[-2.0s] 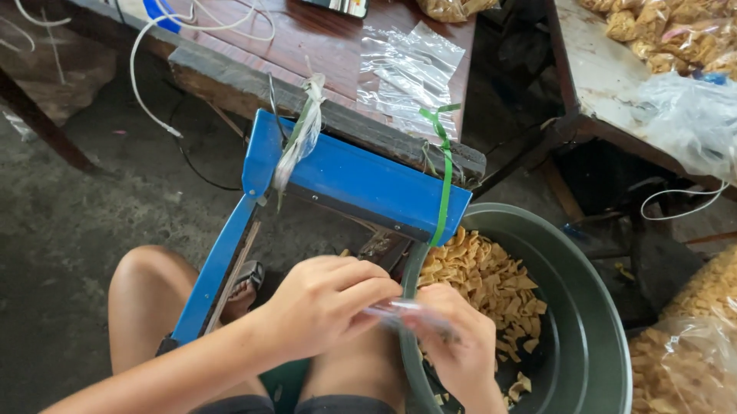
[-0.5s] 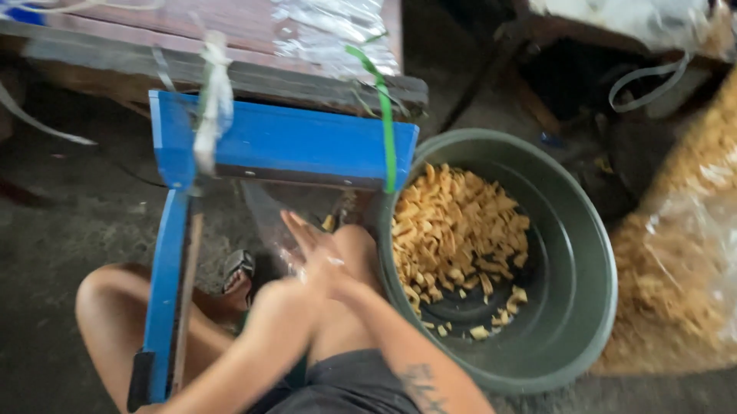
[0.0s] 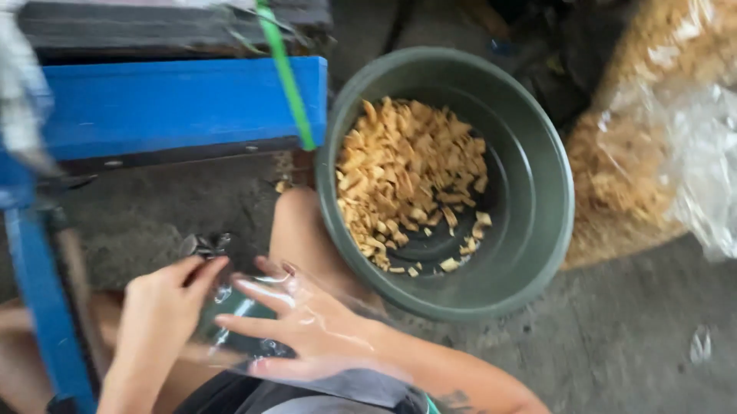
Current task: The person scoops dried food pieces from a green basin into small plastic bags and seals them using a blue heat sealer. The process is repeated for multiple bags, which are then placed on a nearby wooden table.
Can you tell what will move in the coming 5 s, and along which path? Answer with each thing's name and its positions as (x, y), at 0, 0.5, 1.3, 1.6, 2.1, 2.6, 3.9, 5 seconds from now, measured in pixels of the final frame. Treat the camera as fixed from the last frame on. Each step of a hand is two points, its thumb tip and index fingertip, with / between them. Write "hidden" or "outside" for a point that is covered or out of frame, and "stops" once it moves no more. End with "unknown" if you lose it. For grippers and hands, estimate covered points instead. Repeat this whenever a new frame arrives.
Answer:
small clear plastic bag: (294, 328) (271, 306) (396, 94) (275, 108) (365, 160) (417, 157) (391, 118) (412, 130)
handful of dried food pieces: hidden hidden hidden (302, 235) (434, 165) (411, 173) hidden hidden
handful of dried food pieces: hidden hidden hidden hidden hidden hidden (431, 170) (382, 153)
left hand: (215, 266)/(208, 271) (309, 357)/(329, 323) (325, 150)/(321, 153) (263, 151)/(260, 144) (353, 182)/(351, 177) (412, 176)/(411, 173) (394, 133)/(391, 135) (419, 113)/(416, 110)
right hand: (256, 367)/(229, 317) (333, 338)/(313, 294) (378, 231)/(368, 183) (307, 251)/(284, 221) (424, 178)/(432, 121) (464, 123)/(481, 80) (411, 175)/(424, 135) (394, 189)/(421, 203)

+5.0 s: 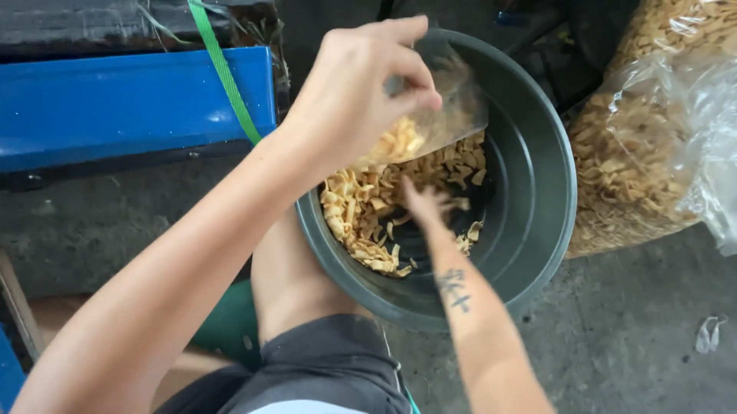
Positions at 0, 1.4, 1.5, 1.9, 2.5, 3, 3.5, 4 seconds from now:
small clear plastic bag: (428, 117) (438, 134) (435, 136) (430, 125) (420, 115) (435, 146) (444, 150) (499, 122)
handful of dried food pieces: hidden (496, 74) (471, 88) (418, 130) hidden hidden hidden hidden
handful of dried food pieces: hidden hidden hidden hidden (358, 223) (537, 98) (452, 137) hidden
left hand: (437, 99)/(433, 96) (434, 142)/(433, 142) (439, 147)/(434, 143) (428, 133)/(427, 137) (440, 96)/(430, 104) (440, 153)/(432, 151) (448, 155)/(449, 151) (481, 266)/outside
right hand: (406, 173)/(433, 186) (535, 37)/(533, 19) (486, 57)/(527, 3) (503, 117)/(499, 95) (348, 244)/(345, 224) (561, 96)/(559, 40) (543, 95)/(548, 74) (374, 221)/(369, 165)

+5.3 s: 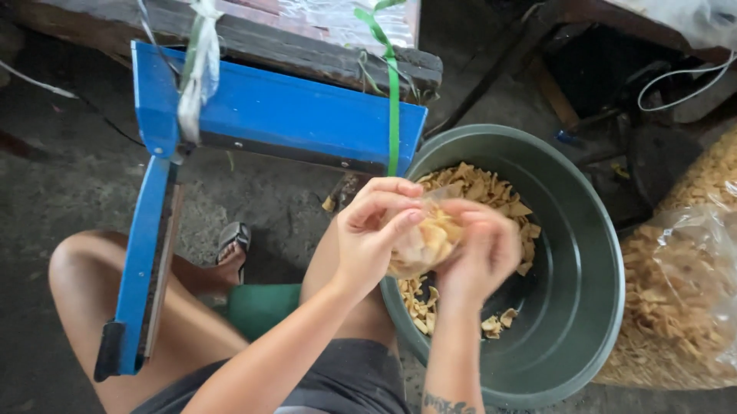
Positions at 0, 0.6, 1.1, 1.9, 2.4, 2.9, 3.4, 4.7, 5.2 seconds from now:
small clear plastic bag: (424, 236) (431, 231) (436, 240) (439, 233) (444, 228) (458, 217) (441, 219) (418, 231) (440, 233)
small clump of dried food pieces: hidden hidden hidden hidden (460, 230) (575, 235) hidden hidden hidden
left hand: (427, 213)/(421, 204) (430, 199)/(420, 193) (443, 275)/(414, 188) (451, 258)/(428, 184) (444, 253)/(427, 182) (448, 252)/(423, 177) (450, 253)/(425, 177) (414, 193)/(409, 188) (415, 203)/(413, 203)
right hand: (479, 210)/(458, 223) (507, 198)/(487, 211) (463, 225)/(451, 209) (455, 239)/(440, 210) (439, 252)/(432, 207) (588, 231)/(630, 176) (454, 258)/(480, 234) (469, 199)/(452, 214) (531, 213)/(500, 217)

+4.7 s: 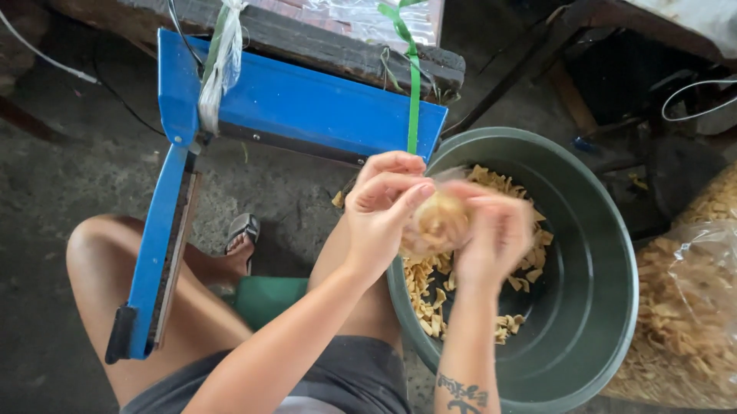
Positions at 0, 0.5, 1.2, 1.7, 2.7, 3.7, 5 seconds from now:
small clear plastic bag: (435, 221) (457, 224) (456, 228) (462, 225) (336, 204) (339, 188) (335, 192)
blue heat sealer arm: (159, 251) (159, 251) (159, 251) (159, 251) (159, 251) (159, 251) (350, 230)
left hand: (433, 184)/(429, 179) (434, 194)/(432, 193) (430, 189)/(430, 199) (435, 187)/(416, 201) (306, 172)/(288, 171) (309, 148)/(278, 155) (298, 174)/(415, 187)
right hand: (487, 192)/(469, 206) (547, 207)/(516, 211) (547, 225)/(526, 229) (549, 194)/(530, 209) (413, 181)/(401, 197) (410, 173)/(407, 192) (517, 272)/(531, 223)

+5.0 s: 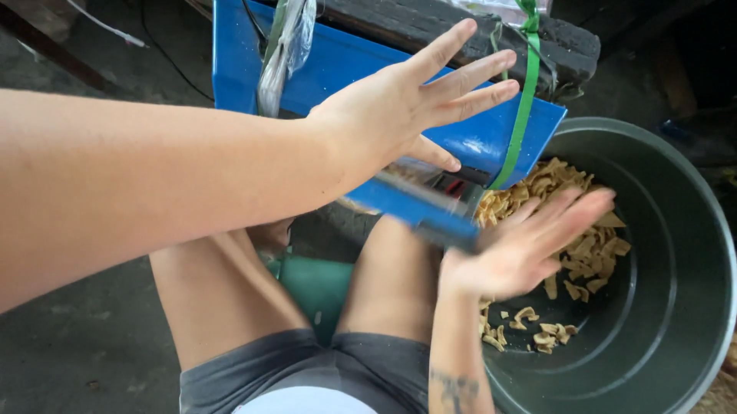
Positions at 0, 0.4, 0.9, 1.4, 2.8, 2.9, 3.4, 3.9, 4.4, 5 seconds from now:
small clear plastic bag: (397, 184) (397, 184) (397, 184) (397, 184) (397, 184) (397, 184) (397, 184) (397, 184) (358, 141) (346, 162)
blue heat sealer arm: (386, 201) (398, 200) (400, 234) (402, 227) (412, 223) (414, 213) (372, 150) (355, 163) (253, 196) (152, 237)
left hand: (334, 135)/(467, 161) (357, 196)/(449, 192) (406, 261)/(407, 225) (392, 284)/(393, 257) (361, 268)/(361, 240) (346, 253)/(335, 214) (176, 193)/(130, 163) (240, 218)/(207, 177) (352, 294)/(347, 284) (307, 126)/(313, 124)
right hand: (574, 271)/(604, 217) (618, 248)/(650, 215) (650, 274)/(652, 234) (642, 260)/(642, 229) (626, 255)/(629, 233) (618, 245)/(620, 224) (560, 184)/(558, 162) (551, 187)/(551, 158) (356, 156)/(375, 114) (314, 113)/(312, 62)

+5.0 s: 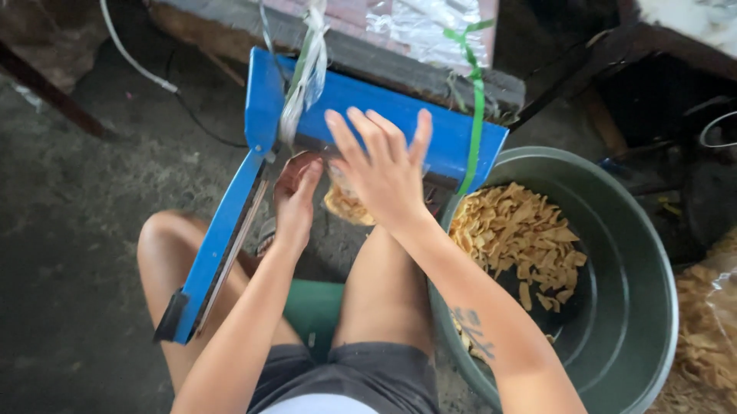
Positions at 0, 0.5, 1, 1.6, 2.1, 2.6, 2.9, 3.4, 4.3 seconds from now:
small clear plastic bag: (351, 193) (364, 184) (355, 211) outside hidden hidden hidden hidden hidden
small clear plastic bag: hidden hidden hidden hidden (431, 55) (429, 50) (384, 159) (354, 244) (358, 307)
left hand: (317, 164)/(323, 163) (328, 154)/(326, 158) (327, 226)/(310, 167) (185, 144)/(97, 103) (401, 80)/(404, 39) (450, 28)/(417, 36) (389, 243)/(401, 230) (320, 214)/(327, 214) (311, 233)/(284, 243)
right hand: (330, 153)/(332, 114) (419, 198)/(422, 171) (337, 262)/(361, 203) (531, 47)/(513, 41) (591, 207)/(575, 165) (508, 173)/(517, 141) (420, 229)/(424, 187) (332, 301)/(345, 299) (381, 346)/(378, 281)

